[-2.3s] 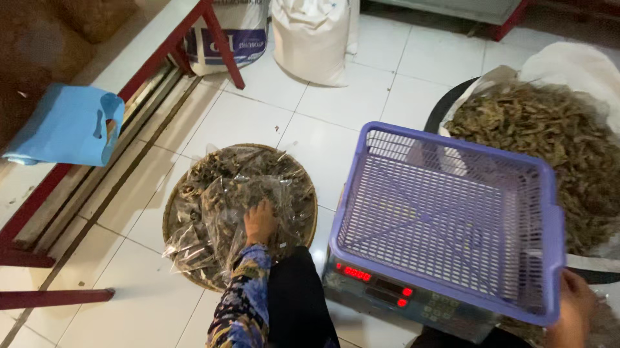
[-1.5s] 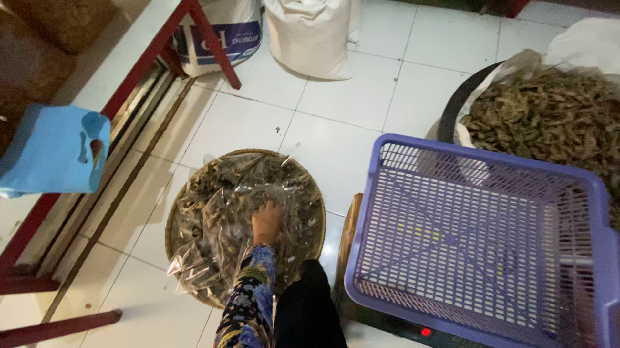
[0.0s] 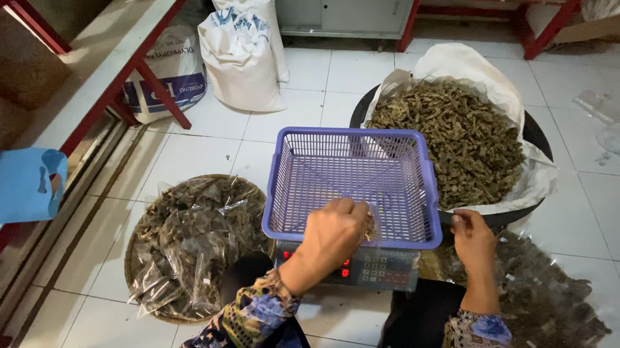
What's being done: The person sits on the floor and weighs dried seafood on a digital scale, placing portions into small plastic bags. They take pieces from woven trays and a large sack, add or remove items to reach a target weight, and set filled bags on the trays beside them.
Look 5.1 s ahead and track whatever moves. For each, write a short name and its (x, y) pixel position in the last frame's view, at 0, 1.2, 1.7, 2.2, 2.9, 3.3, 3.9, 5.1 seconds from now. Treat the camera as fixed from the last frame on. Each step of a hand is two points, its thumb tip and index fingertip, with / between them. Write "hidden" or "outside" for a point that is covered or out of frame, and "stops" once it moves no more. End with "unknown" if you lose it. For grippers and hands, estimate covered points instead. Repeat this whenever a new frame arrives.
left hand: (362, 220)/(358, 215) (213, 230)/(218, 226) (215, 227)/(221, 224) (218, 226)/(223, 222) (216, 224)/(222, 220) (221, 220)/(227, 216) (228, 210)/(233, 208) (226, 214)/(234, 209)
right hand: (456, 218)/(457, 213) (459, 224)/(462, 217) (387, 261)/(366, 242) (379, 245)/(375, 235) (475, 219)/(483, 219) (483, 221)/(486, 219) (482, 216)/(485, 213) (464, 213)/(463, 211)

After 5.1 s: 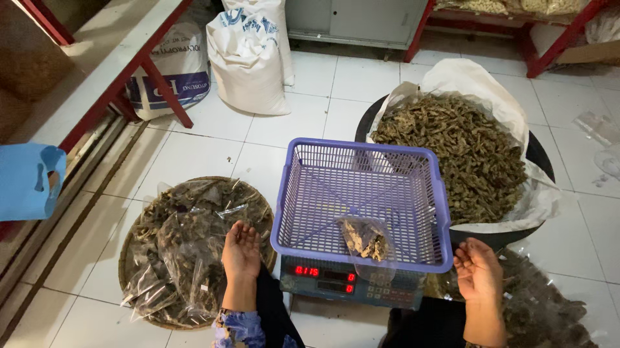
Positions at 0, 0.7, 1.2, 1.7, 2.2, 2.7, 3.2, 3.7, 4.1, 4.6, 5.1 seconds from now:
left hand: (232, 228)/(240, 223) (239, 233)/(245, 229) (220, 260)/(228, 256) (235, 261)/(242, 255) (247, 264)/(254, 257) (245, 270)/(252, 262) (253, 265)/(260, 257) (247, 265)/(254, 258) (241, 266)/(249, 261) (240, 246)/(245, 242) (235, 249)/(240, 244)
right hand: (474, 241)/(472, 238) (485, 254)/(483, 250) (473, 272)/(470, 267) (471, 286)/(469, 280) (455, 280)/(453, 276) (450, 290)/(449, 284) (438, 289)/(437, 283) (435, 289)/(436, 282) (444, 284)/(441, 278) (491, 293)/(496, 287) (413, 298)/(387, 279)

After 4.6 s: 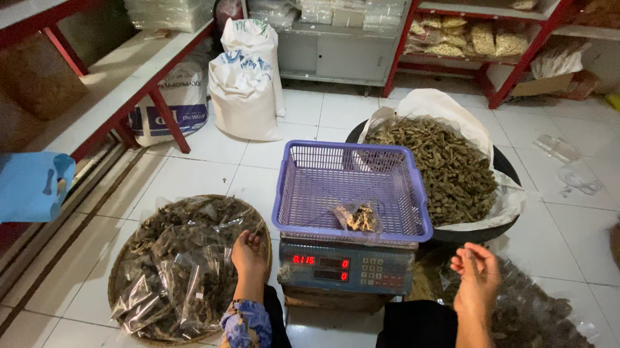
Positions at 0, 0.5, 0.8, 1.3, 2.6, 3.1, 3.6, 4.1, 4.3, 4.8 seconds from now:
small clear bag of dried seafood: (357, 217) (357, 217) (356, 210) (512, 218) hidden hidden hidden hidden hidden hidden
small clear bag of dried seafood: hidden hidden hidden hidden hidden hidden hidden (195, 243) (192, 241) (170, 232)
left hand: (242, 227)/(247, 224) (237, 231)/(241, 227) (235, 230)/(241, 226) (231, 234)/(234, 235) (248, 226)/(255, 221) (222, 239)/(226, 238) (190, 283)/(188, 281) (209, 249)/(211, 241) (208, 251)/(210, 248) (177, 244)/(173, 239)
right hand: (465, 247)/(469, 243) (396, 232)/(373, 217) (383, 203)/(379, 199) (596, 210)/(599, 205) (497, 290)/(507, 280) (472, 315)/(476, 304) (432, 288)/(432, 284) (432, 279)/(432, 279) (428, 278)/(430, 273) (434, 279)/(435, 274)

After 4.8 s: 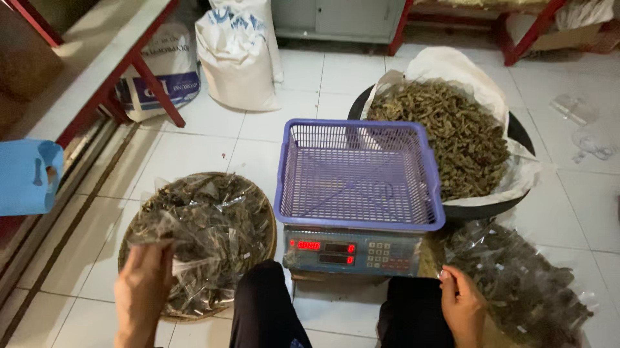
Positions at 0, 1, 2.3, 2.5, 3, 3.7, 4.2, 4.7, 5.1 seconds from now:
small clear bag of dried seafood: (165, 232) (365, 203) (358, 208) stops
thin piece of dried seafood: hidden hidden hidden hidden (360, 220) (357, 224) (472, 226) hidden hidden
left hand: (172, 250)/(167, 245) (375, 230)/(378, 220) (227, 235)/(222, 234) (227, 233)/(225, 233) (230, 231)/(227, 229) (233, 231)/(230, 229) (232, 227)/(231, 225) (234, 224)/(232, 222) (239, 224)/(238, 222)
right hand: (446, 272)/(447, 266) (467, 287)/(466, 281) (433, 254)/(438, 244) (391, 241)/(393, 229) (365, 231)/(367, 217) (359, 230)/(364, 226) (490, 242)/(502, 240) (427, 221)/(446, 193) (380, 219)/(379, 210)

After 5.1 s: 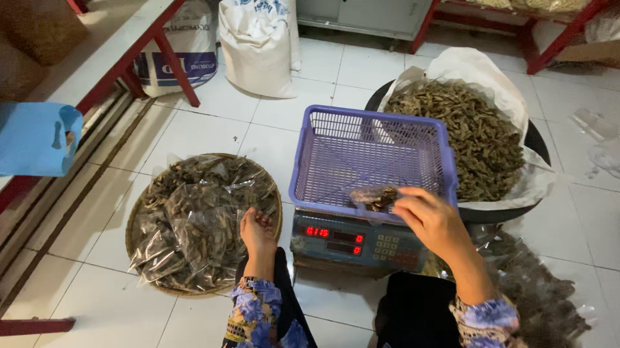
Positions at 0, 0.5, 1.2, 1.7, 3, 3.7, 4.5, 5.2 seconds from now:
small clear bag of dried seafood: (375, 198) (543, 227) (529, 308) hidden hidden hidden hidden hidden
small clear bag of dried seafood: hidden hidden hidden hidden (184, 206) (182, 194) (247, 162) (329, 187)
left hand: (251, 204)/(250, 202) (245, 207)/(249, 214) (257, 209)/(262, 213) (264, 201)/(268, 203) (199, 214)/(187, 202) (189, 194)/(181, 196) (223, 125)/(220, 122) (392, 195)/(395, 192)
right hand: (397, 210)/(397, 201) outside (512, 310)/(520, 310) (533, 295)/(538, 307) (450, 268)/(453, 267) (440, 255)/(445, 258) (448, 282)/(452, 279) (464, 299)/(468, 293)

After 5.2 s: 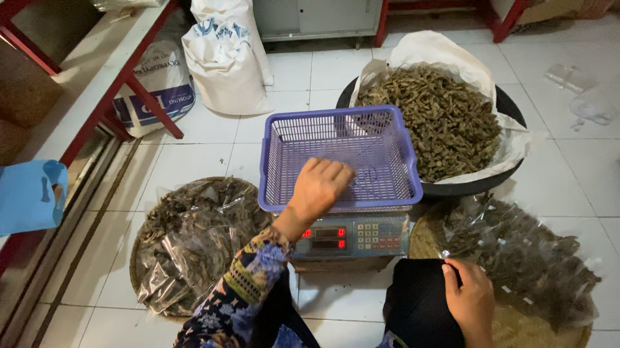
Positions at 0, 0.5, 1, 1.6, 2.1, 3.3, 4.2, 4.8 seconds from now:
small clear bag of dried seafood: (297, 184) (344, 189) stops
handful of dried seafood pieces: hidden hidden hidden hidden hidden hidden (416, 149) (464, 135)
left hand: (346, 178)/(348, 174) (343, 212)/(332, 189) (191, 230)/(202, 223) (205, 225)/(208, 222) (201, 213)/(207, 213) (213, 207)/(217, 205) (213, 202)/(217, 201) (215, 202)/(220, 203)
right hand: (446, 266)/(449, 260) (445, 263)/(447, 258) (447, 258)/(449, 252) (437, 189)/(440, 185) (427, 156)/(430, 150) (418, 151)/(414, 139) (404, 148)/(407, 143) (463, 138)/(472, 139)

